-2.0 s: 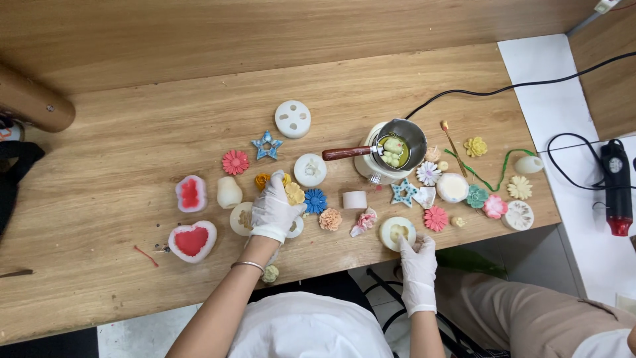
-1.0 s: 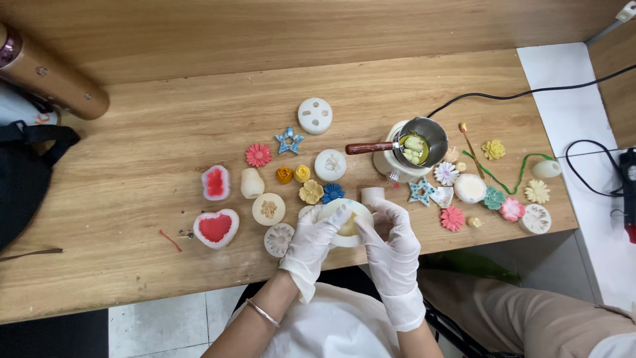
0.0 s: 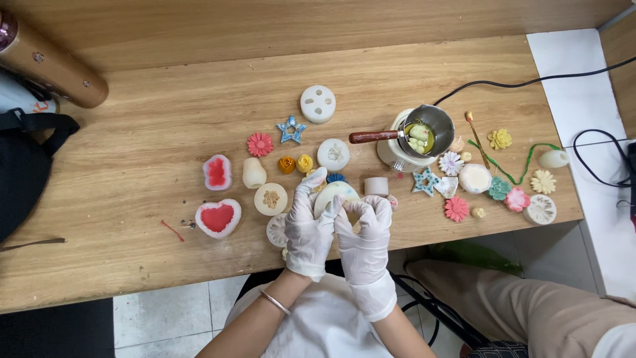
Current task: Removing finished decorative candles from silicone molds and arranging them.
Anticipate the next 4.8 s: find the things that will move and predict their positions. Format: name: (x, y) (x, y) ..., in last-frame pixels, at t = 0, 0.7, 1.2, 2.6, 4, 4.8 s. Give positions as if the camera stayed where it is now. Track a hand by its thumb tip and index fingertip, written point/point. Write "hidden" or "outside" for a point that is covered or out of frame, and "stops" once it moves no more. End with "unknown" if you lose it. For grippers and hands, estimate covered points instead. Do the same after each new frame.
cream round silicone mold: (336, 202) (315, 197) (327, 202) (320, 202) (321, 206) (333, 202)
left hand: (337, 199)/(322, 175) (312, 187)/(299, 182) (321, 196)/(313, 188) (316, 196)/(310, 189) (316, 206)/(305, 190) (330, 218)/(316, 194)
right hand: (339, 212)/(349, 209) (351, 213)/(355, 202) (331, 215)/(340, 206) (327, 214)/(330, 204) (334, 224)/(339, 212) (339, 212)/(346, 213)

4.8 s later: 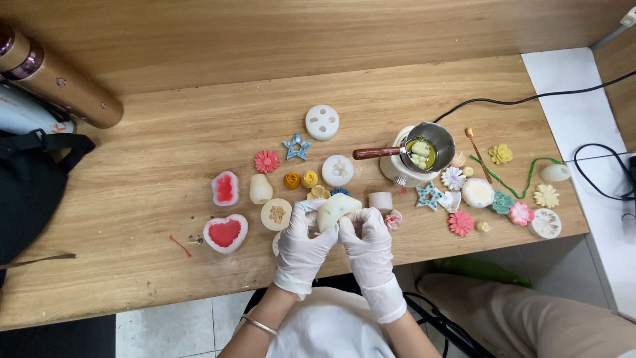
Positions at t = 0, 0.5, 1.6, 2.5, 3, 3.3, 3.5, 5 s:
cream round silicone mold: (338, 211) (327, 221) (326, 230) (327, 225) (331, 230) (347, 230) (351, 230) (376, 233)
left hand: (336, 226)/(321, 204) (327, 230)/(316, 209) (331, 244)/(330, 225) (324, 220)/(315, 210) (311, 208)/(323, 210) (333, 221)/(330, 213) (337, 221)/(331, 213) (352, 200)/(360, 196)
right hand: (344, 221)/(351, 222) (361, 230)/(363, 220) (338, 252)/(343, 239) (361, 222)/(365, 208) (353, 225)/(341, 220) (369, 233)/(359, 221) (373, 234)/(367, 222) (398, 216)/(387, 208)

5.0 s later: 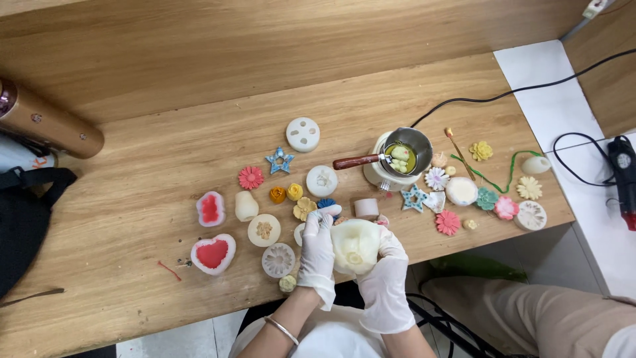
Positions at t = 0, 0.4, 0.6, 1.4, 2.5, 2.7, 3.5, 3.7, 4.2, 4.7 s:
cream round silicone mold: (355, 247) (345, 248) (349, 250) (366, 242) (380, 242) (385, 243) (385, 241) (385, 237) (377, 241) (379, 240)
left hand: (328, 215)/(336, 210) (330, 212)/(333, 206) (339, 211)/(327, 203) (338, 213)/(337, 194) (358, 244)/(359, 246) (341, 230)/(348, 232) (372, 269)/(363, 267) (364, 263)/(362, 268) (367, 263)/(354, 255) (365, 260)/(359, 259)
right hand: (373, 228)/(363, 221) (366, 227)/(347, 224) (373, 221)/(353, 223) (383, 222)/(370, 220) (399, 230)/(386, 224) (404, 226)/(389, 223) (403, 235)/(380, 220) (407, 229)/(383, 221) (397, 237)/(378, 226) (398, 236)/(375, 225)

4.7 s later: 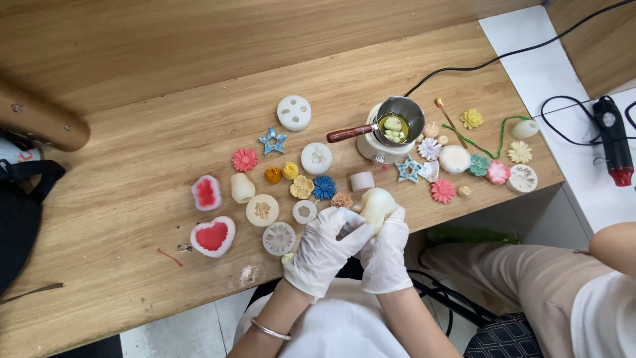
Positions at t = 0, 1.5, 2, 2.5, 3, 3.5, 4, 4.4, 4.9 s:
cream round silicone mold: (377, 210) hidden hidden hidden (151, 252) stops
green flower candle: (479, 165) (479, 165) (479, 165) (491, 170) (392, 213) (366, 226) (367, 232) (369, 234) (354, 228)
right hand: (395, 206)/(372, 197) (424, 204)/(427, 203) (468, 177)/(492, 148) (468, 178)/(508, 162) (382, 229)/(406, 189) (358, 242)/(372, 201) (356, 250)/(371, 208) (355, 252)/(375, 209) (351, 241)/(361, 213)

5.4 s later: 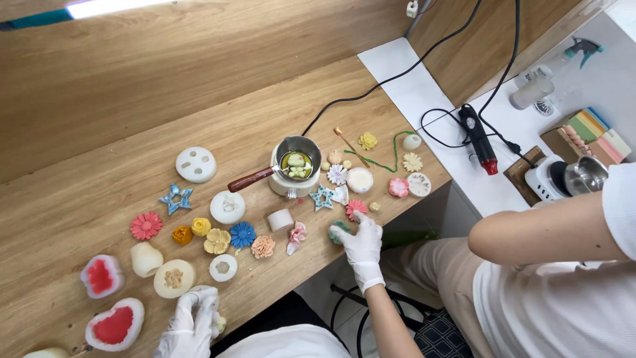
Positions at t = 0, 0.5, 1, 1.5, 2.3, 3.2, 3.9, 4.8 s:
shallow round mold with white wax: (360, 180) (360, 177) (292, 252) (248, 296) (225, 326) (248, 295) hidden (243, 308)
translucent cylindrical silicone mold: (280, 220) (280, 220) (280, 220) (280, 220) (283, 223) (276, 257) (255, 282) (251, 276)
peach rose candle: hidden hidden hidden hidden hidden (280, 256) hidden (252, 280)
left hand: (211, 307)/(217, 298) (229, 305)/(231, 296) (302, 250)/(287, 227) (252, 289)/(251, 275) (231, 324)/(215, 309) (248, 295)/(236, 274) (245, 287)/(238, 265) (239, 285)/(228, 262)
right hand: (331, 234)/(353, 214) (346, 178)/(370, 164) (284, 281)/(304, 212) (298, 274)/(299, 236) (279, 232)/(283, 214) (279, 259)/(270, 239) (249, 288)/(249, 263) (259, 267)/(249, 254)

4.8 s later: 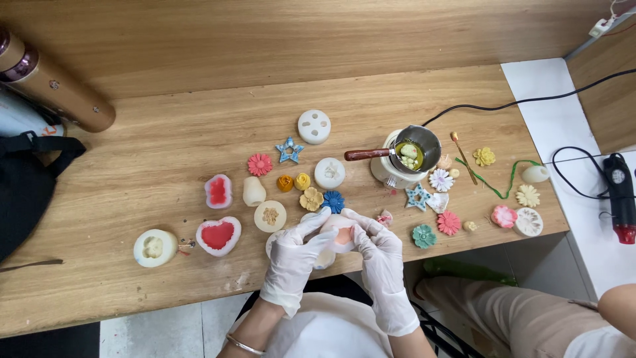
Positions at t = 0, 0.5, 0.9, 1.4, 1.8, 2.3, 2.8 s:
translucent cylindrical silicone mold: (339, 233) (337, 236) (327, 238) (341, 237) (363, 237) (391, 244) (383, 240)
peach rose candle: (343, 236) (337, 240) (326, 239) (316, 235) (306, 234) (300, 229) (283, 228)
left hand: (333, 234)/(327, 212) (321, 231)/(316, 220) (320, 235)/(313, 218) (333, 238)/(326, 212) (258, 211)/(319, 210) (246, 209)/(308, 205) (300, 238)/(288, 202)
right hand: (352, 227)/(346, 212) (352, 225)/(344, 222) (335, 233)/(337, 221) (337, 239)/(340, 222) (375, 230)/(371, 217) (399, 238)/(402, 235) (389, 237)/(396, 232)

